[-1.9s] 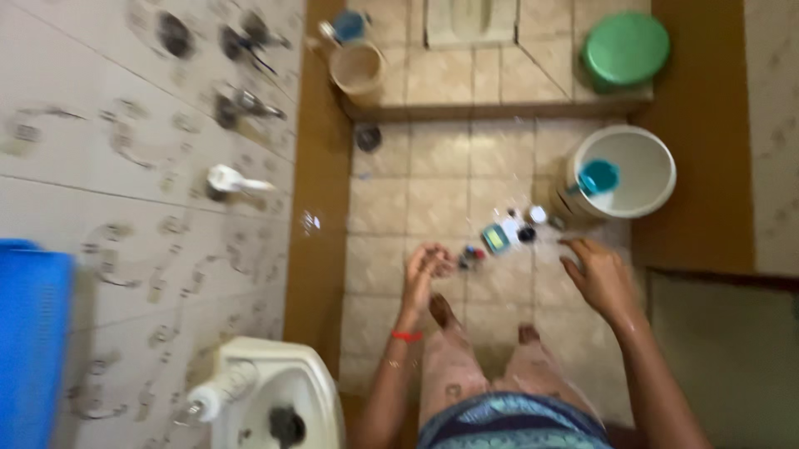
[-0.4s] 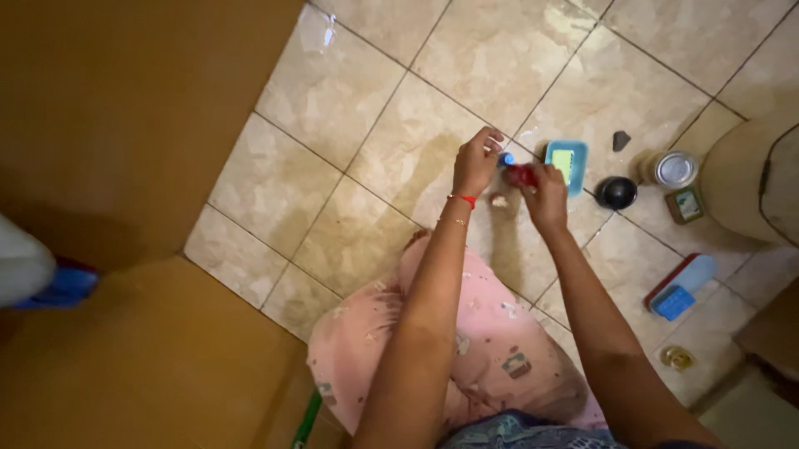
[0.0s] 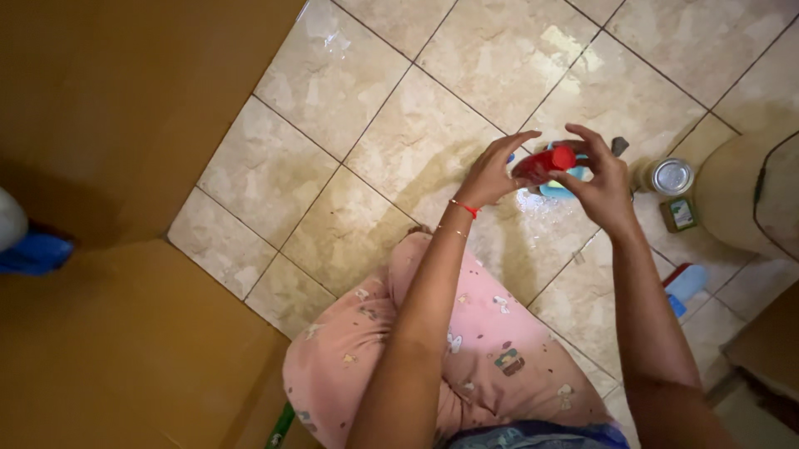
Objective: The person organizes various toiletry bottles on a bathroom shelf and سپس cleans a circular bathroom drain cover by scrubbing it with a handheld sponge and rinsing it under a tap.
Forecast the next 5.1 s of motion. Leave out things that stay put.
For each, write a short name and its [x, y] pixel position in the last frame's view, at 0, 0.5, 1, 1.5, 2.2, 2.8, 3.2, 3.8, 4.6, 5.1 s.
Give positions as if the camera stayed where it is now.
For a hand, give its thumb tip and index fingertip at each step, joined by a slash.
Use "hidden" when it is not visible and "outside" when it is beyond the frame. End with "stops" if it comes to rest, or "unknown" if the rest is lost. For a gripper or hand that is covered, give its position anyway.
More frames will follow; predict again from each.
red tooth powder bottle: [543, 163] [492, 119] [485, 108] [501, 103] [456, 314] outside hidden hidden hidden outside
red-handled shaving brush: [519, 198] [519, 198] [525, 181] [554, 187] hidden hidden hidden hidden hidden hidden
left hand: [532, 184]/[534, 136] [518, 133]/[512, 112] [512, 112]/[503, 101] [530, 112]/[520, 107] outside/[535, 436] unknown
right hand: [551, 173]/[568, 128] [577, 143]/[579, 122] [514, 192]/[516, 177] [550, 179]/[542, 172] [709, 362]/[632, 342] unknown

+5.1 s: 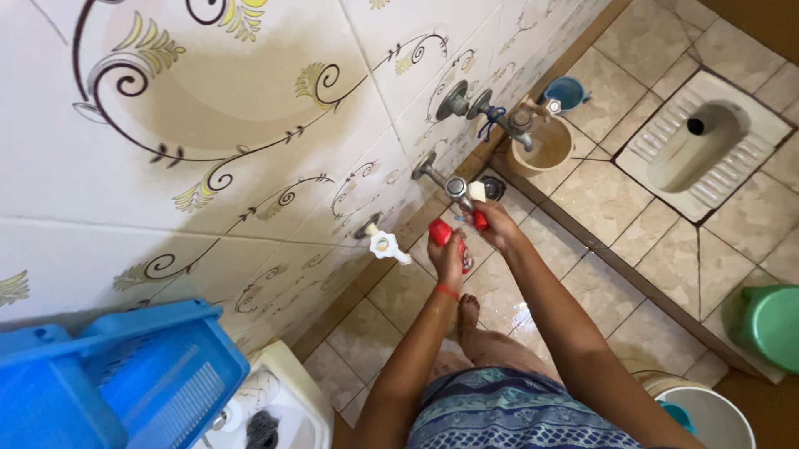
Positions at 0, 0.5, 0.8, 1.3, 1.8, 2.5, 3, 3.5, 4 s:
red tooth powder bottle: [448, 241] [459, 209] [460, 214] [469, 230] [415, 278] [303, 398] [302, 397] [316, 389] [305, 438]
red-handled shaving brush: [478, 207] [488, 217] [497, 186] [501, 224] [420, 278] [309, 416] [358, 364] [385, 365] [347, 383]
left hand: [461, 231]/[450, 226] [475, 204]/[469, 200] [473, 220]/[469, 208] [488, 231]/[477, 218] [431, 282]/[416, 271] [320, 396]/[305, 385] [318, 396]/[303, 380] [338, 399]/[316, 369] outside/[296, 413]
right hand: [472, 201]/[465, 201] [482, 210]/[478, 212] [485, 177]/[478, 173] [494, 227]/[496, 229] [428, 296]/[424, 258] [338, 403]/[325, 368] [383, 363]/[383, 337] [394, 356]/[402, 335] [389, 365]/[380, 331]

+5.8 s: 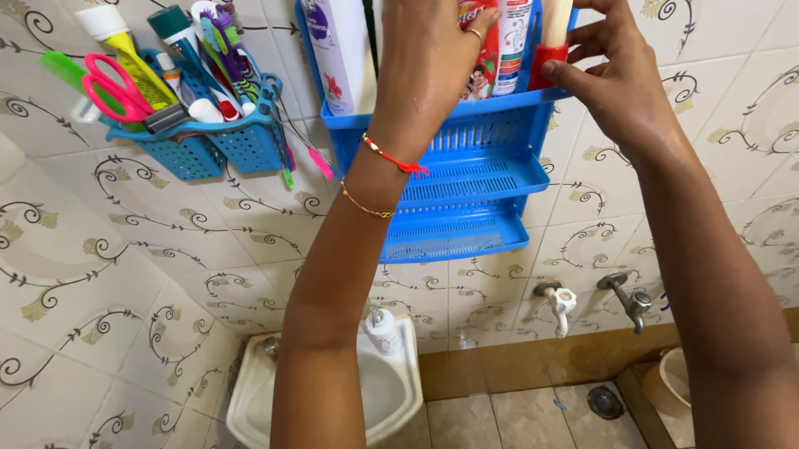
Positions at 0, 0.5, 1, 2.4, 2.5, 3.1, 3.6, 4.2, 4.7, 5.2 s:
red tooth powder bottle: [479, 50] [487, 43] hidden outside outside [469, 8] [448, 9] [448, 9] [448, 9] [470, 7]
red-handled shaving brush: [551, 47] [521, 20] stops
left hand: [496, 11]/outside [478, 2]/outside [446, 67]/[447, 30] [464, 166]/[476, 180] [466, 169]/[477, 182] [467, 179]/[476, 168] [471, 191]/[477, 183] [501, 135]/[486, 73] [494, 137]/[484, 71] [485, 144]/[471, 85]
right hand: [548, 67]/[573, 3] [570, 48]/outside unknown

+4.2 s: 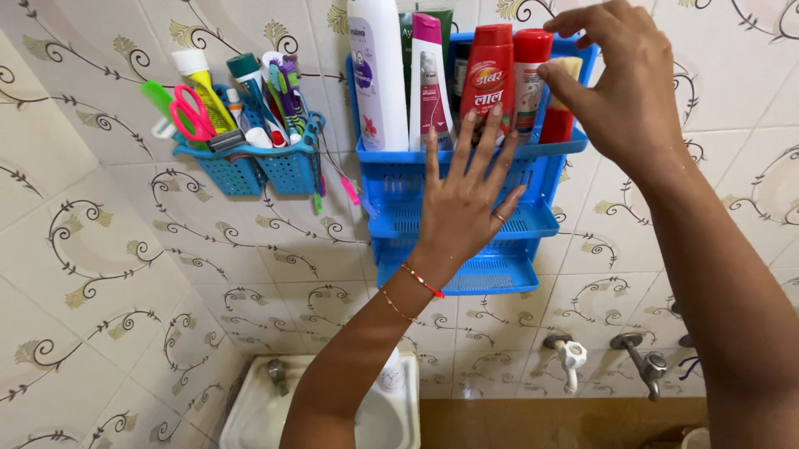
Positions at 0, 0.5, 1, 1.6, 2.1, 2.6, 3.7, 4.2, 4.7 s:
red tooth powder bottle: [488, 85] [488, 85] [504, 77] [494, 83] [491, 85] [452, 89] hidden hidden [473, 90]
white and pink VWash bottle: [429, 85] [429, 85] [429, 85] [429, 85] [421, 80] [414, 75] [504, 90] [498, 95] [500, 88]
left hand: [524, 188]/[514, 132] [517, 190]/[513, 130] [509, 195]/[500, 143] [429, 129]/[404, 96] unknown
right hand: [550, 71]/[560, 39] [563, 52]/[567, 17] [507, 54]/[533, 22] [492, 52]/[514, 25] [494, 54]/[509, 25] [455, 56]/[471, 43] [510, 91]/[516, 64] [515, 100]/[519, 42] [509, 125]/[532, 75]

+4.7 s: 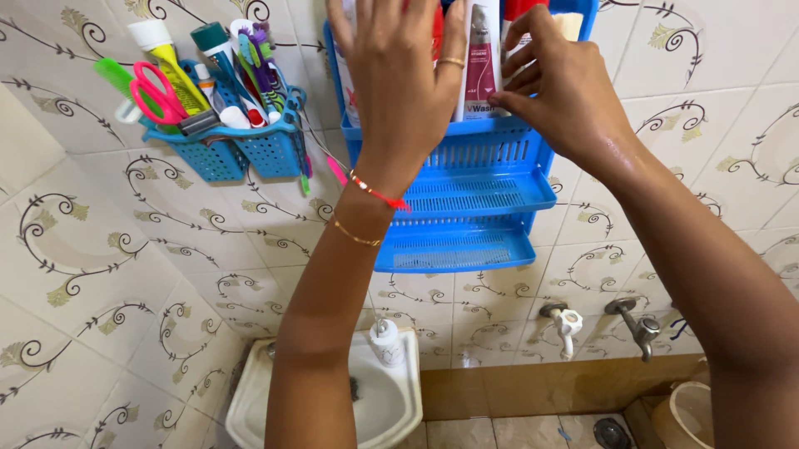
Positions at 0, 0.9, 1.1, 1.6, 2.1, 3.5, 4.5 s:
white and pink VWash bottle: [483, 60] [509, 81] stops
right hand: [494, 97]/[516, 42] [603, 402]/[611, 381] outside outside outside outside outside

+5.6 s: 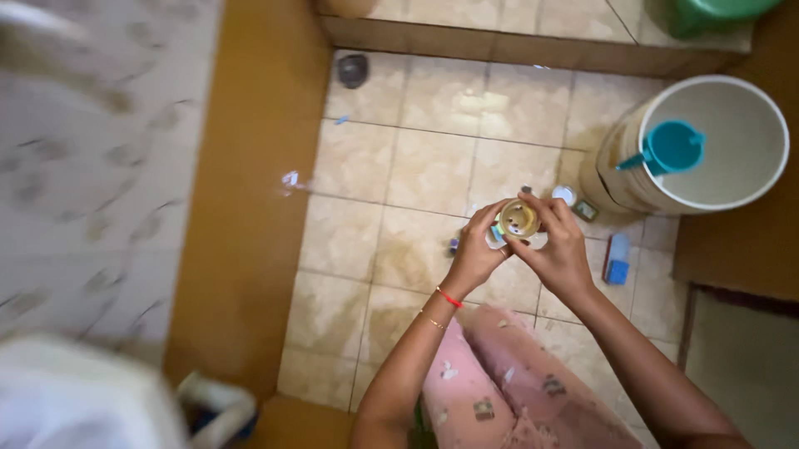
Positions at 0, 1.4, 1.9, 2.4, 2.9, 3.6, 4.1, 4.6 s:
small round amber cup: [518, 220] [70, 16] hidden hidden hidden hidden hidden hidden
right hand: [509, 236]/[522, 191] outside unknown

